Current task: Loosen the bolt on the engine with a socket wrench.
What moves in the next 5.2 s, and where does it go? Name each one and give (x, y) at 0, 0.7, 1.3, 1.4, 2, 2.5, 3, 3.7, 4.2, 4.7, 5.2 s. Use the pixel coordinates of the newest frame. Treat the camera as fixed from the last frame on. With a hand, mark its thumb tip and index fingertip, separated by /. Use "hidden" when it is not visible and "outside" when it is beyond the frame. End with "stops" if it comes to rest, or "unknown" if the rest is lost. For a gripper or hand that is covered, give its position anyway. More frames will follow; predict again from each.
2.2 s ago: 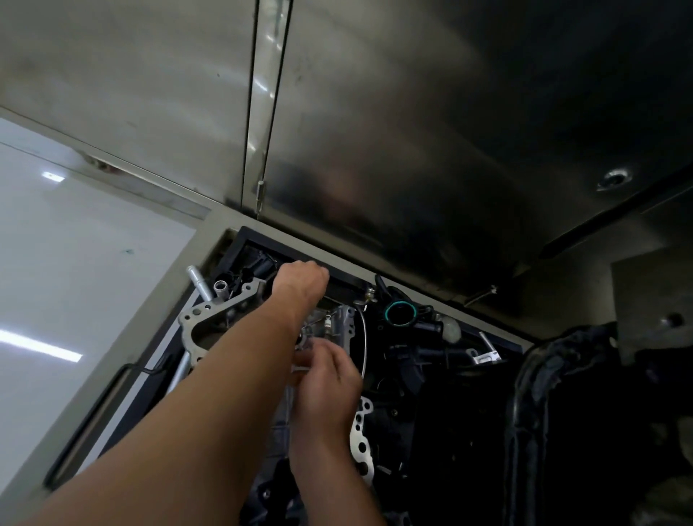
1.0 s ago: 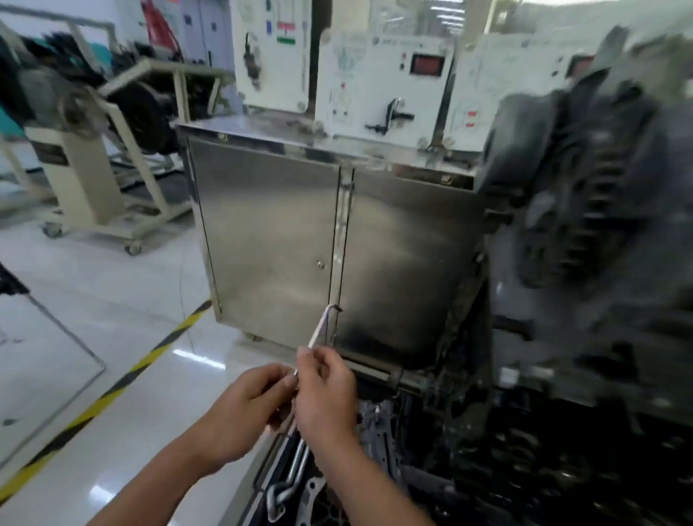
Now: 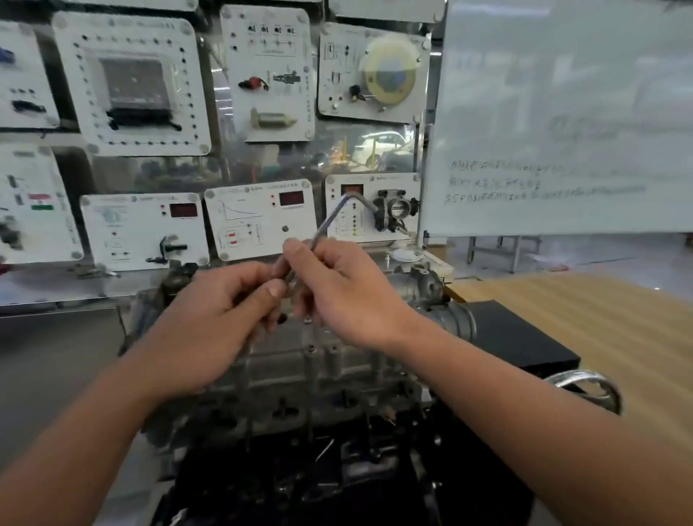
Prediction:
L-shaped metal hex key: (314, 241) (457, 238) outside outside outside outside outside outside hidden hidden hidden
chrome socket extension bar with bit: hidden hidden outside outside outside outside outside (666, 234) (384, 234) (423, 247) (427, 247)
left hand: (285, 283)/(289, 310) (446, 290)/(453, 294) outside outside outside outside outside (611, 273)/(630, 274) (388, 271)/(382, 268) (420, 279)/(425, 272) (420, 275)/(426, 268)
right hand: (292, 236)/(284, 286) (427, 232)/(433, 269) outside outside outside outside outside (647, 217)/(613, 256) (373, 192)/(373, 229) (413, 201)/(416, 233) (421, 203)/(427, 236)

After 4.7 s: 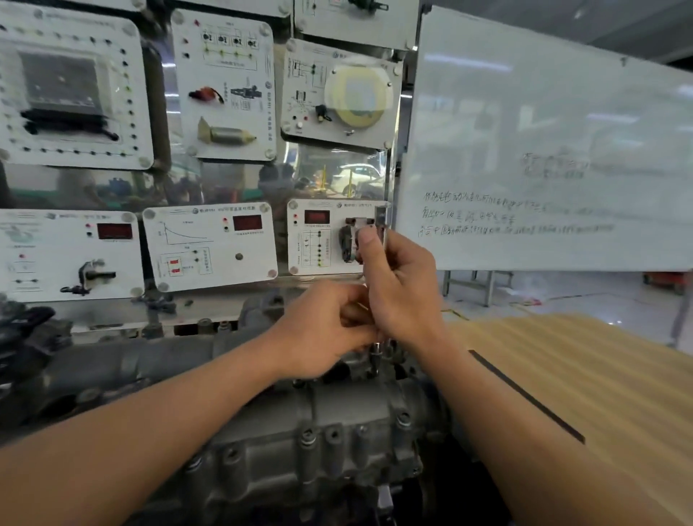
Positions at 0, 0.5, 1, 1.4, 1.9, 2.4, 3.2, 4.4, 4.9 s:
left hand: (377, 333)/(384, 323) (379, 327)/(387, 318) (381, 312)/(388, 310) (378, 312)/(376, 322) (378, 311)/(392, 310) (382, 313)/(392, 309) (385, 325)/(385, 322) (386, 326)/(384, 320) (384, 324)/(391, 319)
right hand: (367, 228)/(373, 272) (377, 231)/(386, 276) (376, 240)/(379, 271) (370, 242)/(366, 268) (387, 243)/(370, 269) (377, 247)/(366, 268) (385, 244)/(368, 266) (367, 252)/(371, 265) (388, 247)/(368, 269)

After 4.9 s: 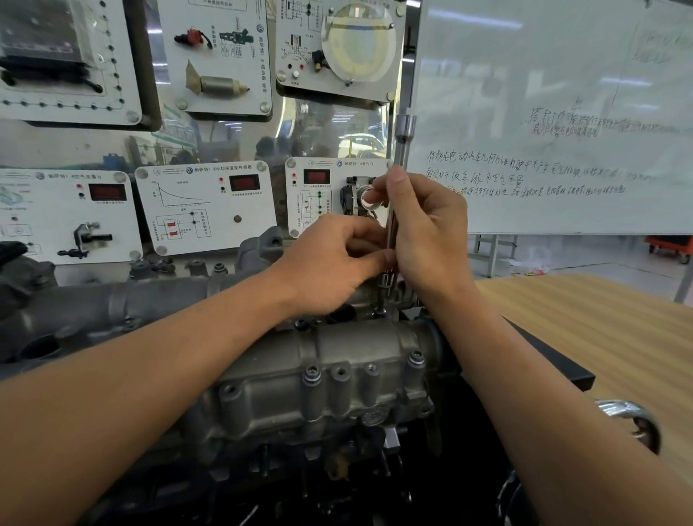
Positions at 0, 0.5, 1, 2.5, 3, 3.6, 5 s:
left hand: (390, 257)/(397, 253) (392, 260)/(402, 257) (389, 261)/(402, 252) (394, 270)/(395, 264) (403, 284)/(392, 277) (396, 274)/(400, 268) (386, 314)/(395, 292)
right hand: (394, 170)/(372, 198) (395, 171)/(375, 189) (396, 170)/(380, 182) (387, 179)/(372, 210) (377, 176)/(385, 195) (402, 171)/(379, 192) (413, 170)/(385, 182)

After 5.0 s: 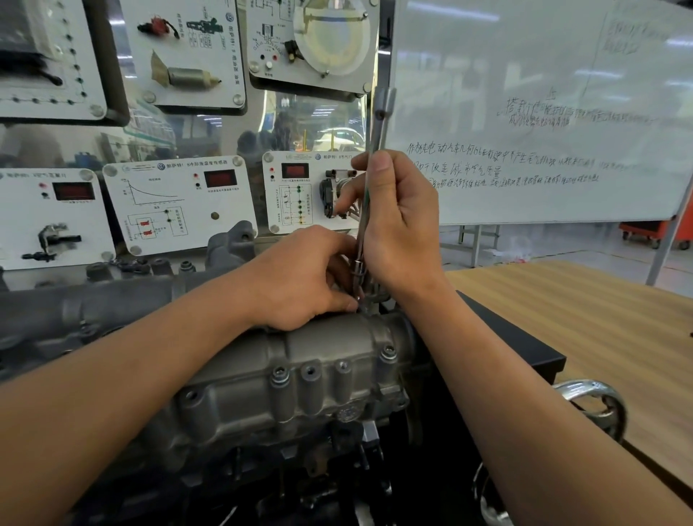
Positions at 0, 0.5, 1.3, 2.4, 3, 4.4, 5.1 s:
chrome socket extension bar with bit: (368, 197) (386, 175) (260, 210) (266, 208) (287, 209) (270, 207) (274, 207)
left hand: (359, 305)/(367, 282) (354, 297)/(365, 270) (264, 259)/(266, 253) (269, 262)/(269, 254) (288, 263)/(282, 263) (280, 238)/(290, 229) (294, 237)/(278, 226)
right hand: (380, 158)/(352, 170) (404, 134)/(375, 145) (250, 164)/(243, 184) (263, 161)/(245, 179) (239, 171)/(253, 173) (270, 165)/(251, 182) (254, 172)/(257, 172)

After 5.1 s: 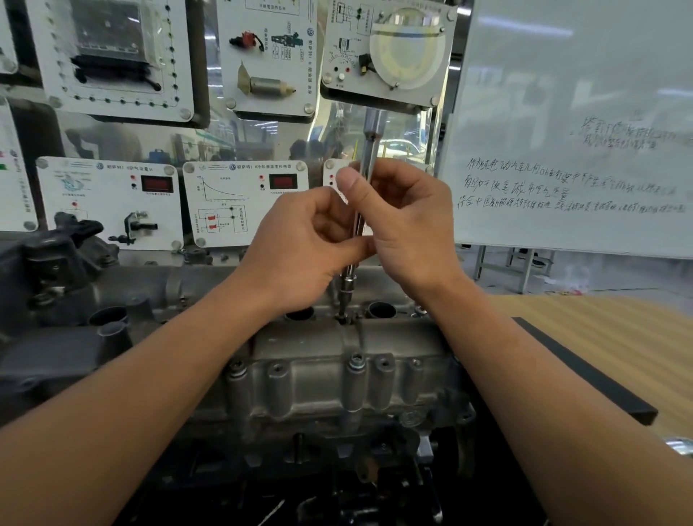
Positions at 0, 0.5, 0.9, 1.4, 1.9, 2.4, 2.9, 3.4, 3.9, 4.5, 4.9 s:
chrome socket extension bar with bit: (358, 215) (356, 215) (354, 213) (351, 211) (359, 212) (363, 213) (358, 211) (353, 210) (361, 210) (355, 209) (341, 208)
left hand: (373, 246)/(358, 234) (363, 237)/(366, 227) (355, 235)/(380, 223) (363, 236)/(367, 233) (377, 247)/(346, 237) (371, 251)/(358, 241) (367, 251)/(367, 248) (359, 242)/(375, 243) (362, 247)/(381, 246) (370, 243)/(362, 245) (380, 251)/(353, 235)
right hand: (344, 179)/(346, 179) (354, 174)/(338, 187) (364, 173)/(339, 181) (351, 178)/(341, 187) (342, 185)/(366, 189) (347, 176)/(344, 190) (356, 173)/(341, 193) (364, 176)/(339, 183) (358, 173)/(341, 188) (355, 183)/(351, 178) (332, 195)/(339, 191)

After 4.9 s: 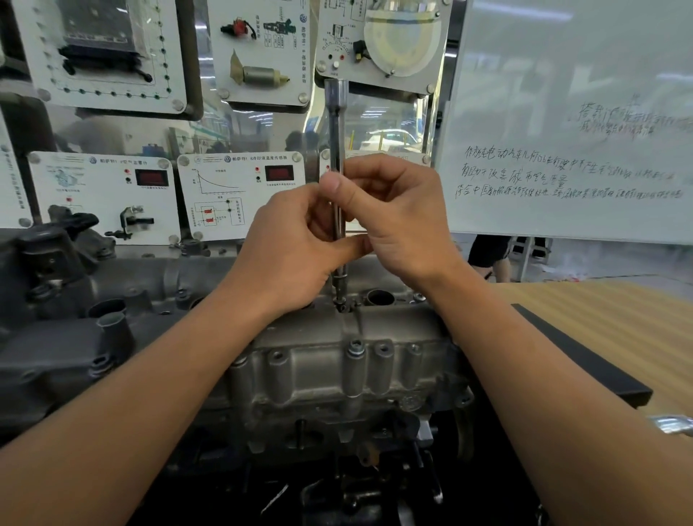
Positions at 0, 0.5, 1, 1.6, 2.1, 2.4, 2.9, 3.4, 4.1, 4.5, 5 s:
chrome socket extension bar with bit: (338, 195) (342, 198) (348, 194) (321, 149) (249, 207) (251, 206) (249, 206) (253, 206) (244, 205) (253, 205) (251, 204)
left hand: (377, 237)/(350, 223) (362, 285)/(344, 285) (367, 281)/(353, 283) (320, 244)/(318, 214) (256, 261)/(263, 253) (261, 262)/(261, 255) (259, 250)/(271, 236) (273, 257)/(255, 251) (273, 252)/(260, 237) (260, 256)/(281, 249) (273, 253)/(276, 247)
right hand: (329, 183)/(336, 178) (349, 173)/(330, 179) (357, 170)/(338, 176) (326, 116)/(305, 134) (243, 177)/(233, 193) (241, 176)/(234, 190) (237, 179)/(236, 193) (228, 181)/(250, 187) (231, 181)/(252, 184) (253, 176)/(230, 184) (245, 178)/(243, 185)

